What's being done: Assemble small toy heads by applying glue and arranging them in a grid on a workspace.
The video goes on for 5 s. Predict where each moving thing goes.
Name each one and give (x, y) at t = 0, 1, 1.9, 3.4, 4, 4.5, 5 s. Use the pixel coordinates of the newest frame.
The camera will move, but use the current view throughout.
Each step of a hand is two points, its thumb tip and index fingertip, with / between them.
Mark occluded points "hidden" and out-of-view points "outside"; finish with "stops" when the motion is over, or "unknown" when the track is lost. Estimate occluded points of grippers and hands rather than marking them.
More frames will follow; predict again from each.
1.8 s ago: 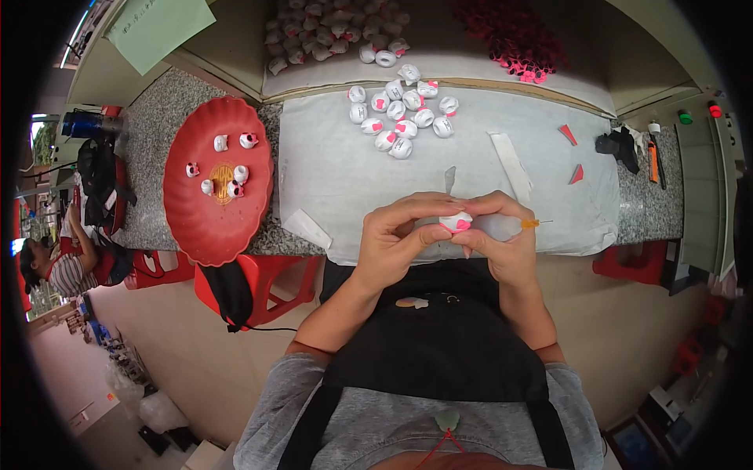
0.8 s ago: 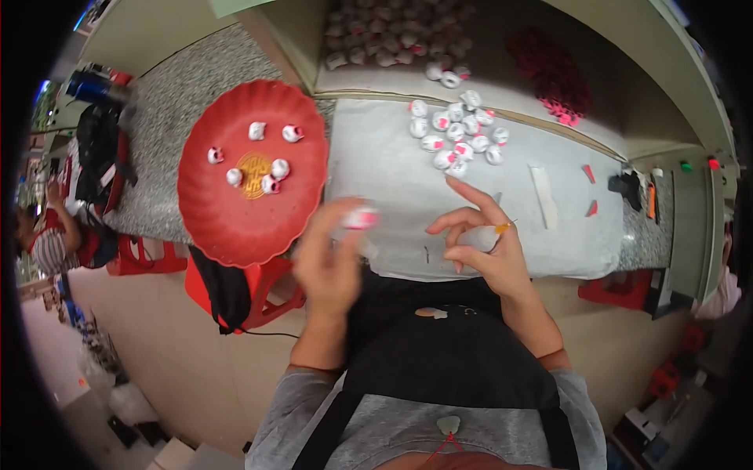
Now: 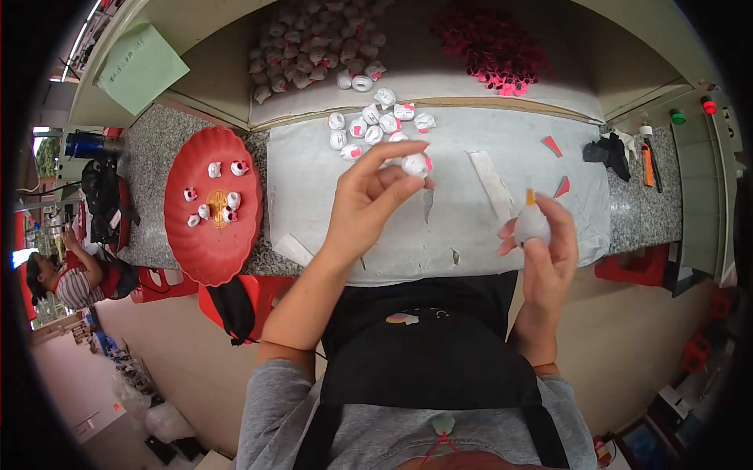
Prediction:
translucent glue bottle with orange nozzle: (532, 226) (497, 292) (493, 295) (504, 112) (477, 37) (501, 208) (495, 216)
white toy head with pink bow: (415, 166) (429, 225) (428, 226) (348, 199) (342, 206) (413, 204) (432, 226)
tiny pink toy sunglasses: hidden hidden hidden hidden hidden (470, 207) (458, 218)
left hand: (421, 183)/(419, 151) (433, 246)/(422, 205) (430, 247)/(423, 209) (350, 219)/(330, 186) (337, 224)/(319, 193) (409, 224)/(401, 189) (440, 246)/(435, 209)
right hand: (529, 241)/(537, 208) (464, 311)/(516, 285) (454, 308)/(506, 289) (492, 127)/(495, 98) (468, 48)/(459, 31) (460, 216)/(466, 195) (459, 220)/(466, 211)

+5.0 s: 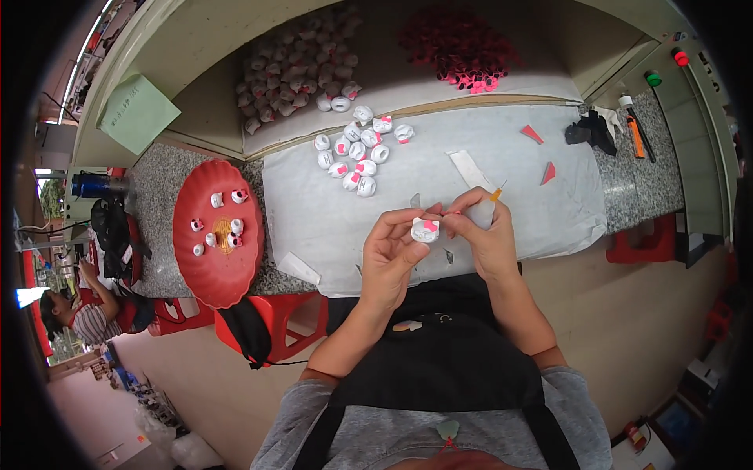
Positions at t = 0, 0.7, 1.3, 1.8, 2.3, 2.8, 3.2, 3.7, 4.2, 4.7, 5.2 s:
translucent glue bottle with orange nozzle: (481, 211) (485, 231) (479, 238) (460, 245) (440, 235) (392, 248) (456, 229) (525, 209) (490, 273) (467, 281) (456, 286)
white toy head with pink bow: (425, 230) (428, 221) (435, 233) (436, 244) (422, 229) (376, 243) (204, 237) stops
white toy head with pink bow: (366, 186) (366, 186) (366, 186) (366, 186) (366, 186) (366, 186) (368, 183) (389, 201) (415, 220) (408, 225) (406, 226)
tiny pink toy sunglasses: (445, 219) (434, 241) (424, 242) (421, 253) (401, 241) (346, 259) hidden hidden hidden hidden hidden
left hand: (428, 247)/(420, 212) (422, 236)/(411, 209) (421, 249)/(417, 221) (411, 259)/(413, 234) (393, 250)/(391, 222) (331, 262)/(324, 244) (353, 218)/(344, 198) (390, 212)/(383, 192) (412, 237)/(401, 201) (403, 243)/(393, 208) (395, 247)/(387, 211)
right hand: (447, 220)/(452, 211) (452, 242)/(459, 233) (441, 245)/(448, 222) (422, 259)/(425, 232) (408, 248)/(405, 222) (366, 264)/(362, 226) (428, 252)/(447, 193) (516, 224)/(524, 197) (464, 297)/(509, 262) (437, 303)/(479, 274) (426, 301)/(469, 276)

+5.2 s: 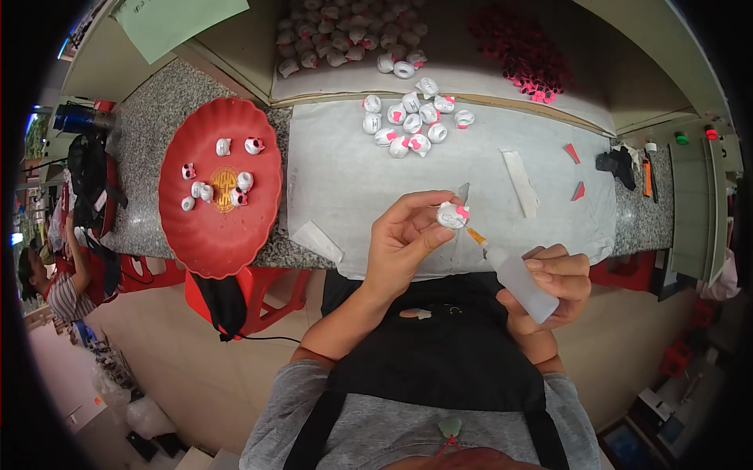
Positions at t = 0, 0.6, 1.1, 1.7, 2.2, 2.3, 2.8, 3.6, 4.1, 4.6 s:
translucent glue bottle with orange nozzle: (522, 284) (525, 281) (514, 283) (538, 125) (509, 42) (530, 74) (531, 239) (524, 244) (523, 249) (512, 245)
white toy head with pink bow: (453, 214) (453, 214) (454, 219) (377, 187) (376, 192) (388, 191) (461, 217) (480, 235) (482, 248) (475, 238)
tiny pink toy sunglasses: hidden hidden hidden hidden hidden (498, 81) (471, 240) (474, 243) (480, 257) (473, 246)
left hand: (450, 235)/(446, 195) (451, 234)/(447, 195) (452, 237)/(452, 207) (383, 204)/(369, 173) (376, 211)/(361, 174) (385, 210)/(373, 173) (463, 233)/(469, 205) (482, 252)/(488, 226) (480, 257)/(486, 242) (467, 251)/(472, 224)
right hand: (486, 296)/(538, 277) (491, 295)/(540, 275) (481, 297)/(531, 277) (527, 137)/(531, 108) (501, 57)/(502, 41) (503, 88)/(505, 81) (496, 244)/(504, 236) (491, 258)/(499, 219) (486, 264)/(492, 238) (476, 252)/(480, 223)

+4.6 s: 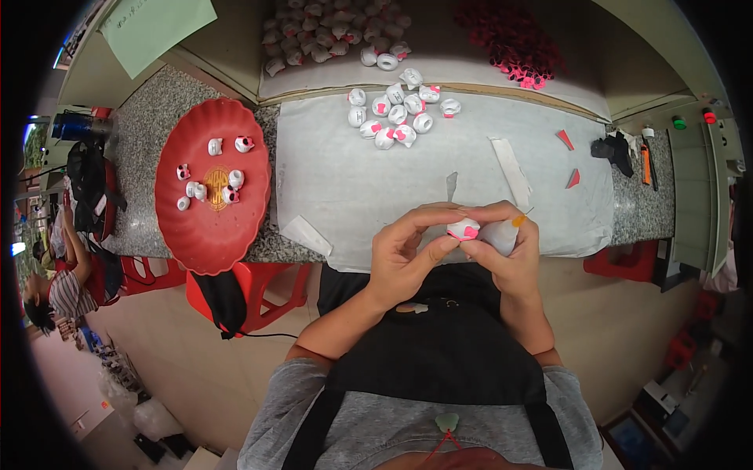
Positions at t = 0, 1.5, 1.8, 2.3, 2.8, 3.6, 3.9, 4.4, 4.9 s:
translucent glue bottle with orange nozzle: (500, 235) (566, 212) (561, 252) (521, 273) (516, 272) (508, 269) (505, 271) (503, 266) (515, 72)
white toy head with pink bow: (464, 229) (198, 165) stops
white toy head with pink bow: (451, 107) (456, 159) (451, 198) (444, 208) (436, 206) (433, 204) (434, 206) (432, 203) (357, 176)
tiny pink toy sunglasses: (462, 237) (200, 168) stops
left hand: (453, 242)/(458, 214) (459, 182)/(454, 149) (452, 217)/(441, 178) (447, 227)/(434, 188) (438, 225)/(427, 187) (437, 226)/(425, 188) (439, 226)/(428, 190) (433, 221)/(427, 192) (363, 194)/(344, 163)
right hand: (463, 243)/(466, 213) (550, 222)/(571, 198) (542, 261)/(573, 242) (488, 289)/(533, 265) (485, 282)/(529, 264) (475, 280)/(520, 260) (473, 281)/(518, 259) (469, 275)/(513, 254) (504, 87)/(506, 63)

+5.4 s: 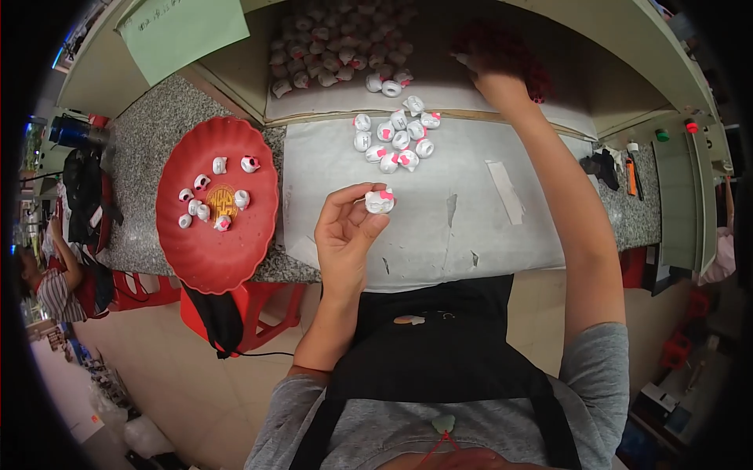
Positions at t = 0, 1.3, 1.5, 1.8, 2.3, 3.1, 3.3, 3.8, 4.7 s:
translucent glue bottle with orange nozzle: (474, 63) (487, 207) (487, 209) (497, 228) (482, 231) (502, 242) (509, 240) (509, 235) (474, 234)
white toy head with pink bow: (379, 201) (445, 223) (428, 220) (421, 218) (430, 229) (456, 241) (463, 236) (471, 230) (214, 209)
tiny pink toy sunglasses: hidden (455, 199) (453, 212) (451, 237) (434, 236) (467, 248) (475, 245) (478, 239) hidden
left hand: (386, 220)/(369, 189) (449, 242)/(440, 205) (429, 239)/(420, 203) (421, 234)/(410, 205) (426, 242)/(426, 218) (459, 252)/(464, 230) (465, 248)/(469, 222) (471, 243)/(475, 217) (238, 205)/(215, 177)
right hand: (471, 72)/(466, 57) (460, 210)/(455, 193) (459, 217)/(462, 207) (462, 239)/(469, 231) (443, 238)/(452, 232) (469, 255)/(475, 233) (479, 252)/(480, 230) (481, 246)/(481, 225) (450, 244)/(451, 210)

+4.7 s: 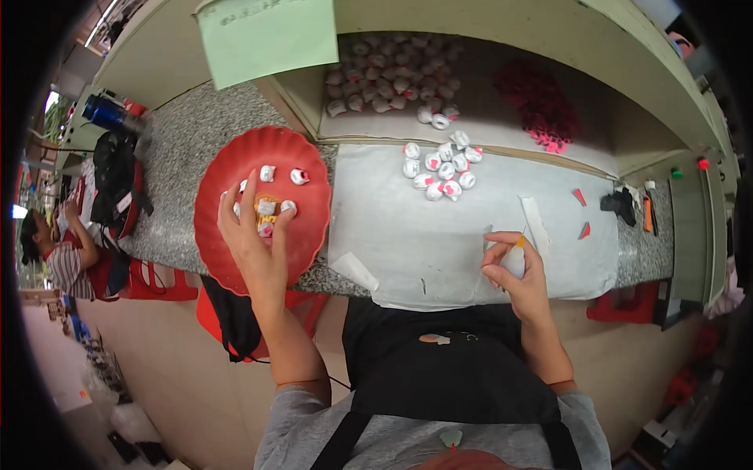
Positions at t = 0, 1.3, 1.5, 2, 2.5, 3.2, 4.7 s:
translucent glue bottle with orange nozzle: (509, 262) (579, 262) (573, 264) (557, 286) (592, 262) (615, 255) (559, 299)
plain white toy head: (459, 139) (504, 231) (498, 242) (531, 281) (582, 241) (615, 220) (615, 220)
white toy head with pink bow: (425, 114) (425, 114) (425, 114) (425, 114) (425, 114) (441, 120) (497, 237)
left hand: (294, 210)/(276, 179) (505, 247)/(500, 216) (497, 259)/(495, 230) (517, 286)/(533, 275) (472, 205)/(485, 174) (429, 120)/(432, 104) (497, 254)/(494, 220)
right hand: (488, 270)/(491, 239) (580, 272)/(584, 241) (576, 274)/(575, 244) (536, 291)/(546, 267) (576, 252)/(583, 237) (606, 251)/(624, 233) (531, 312)/(572, 290)

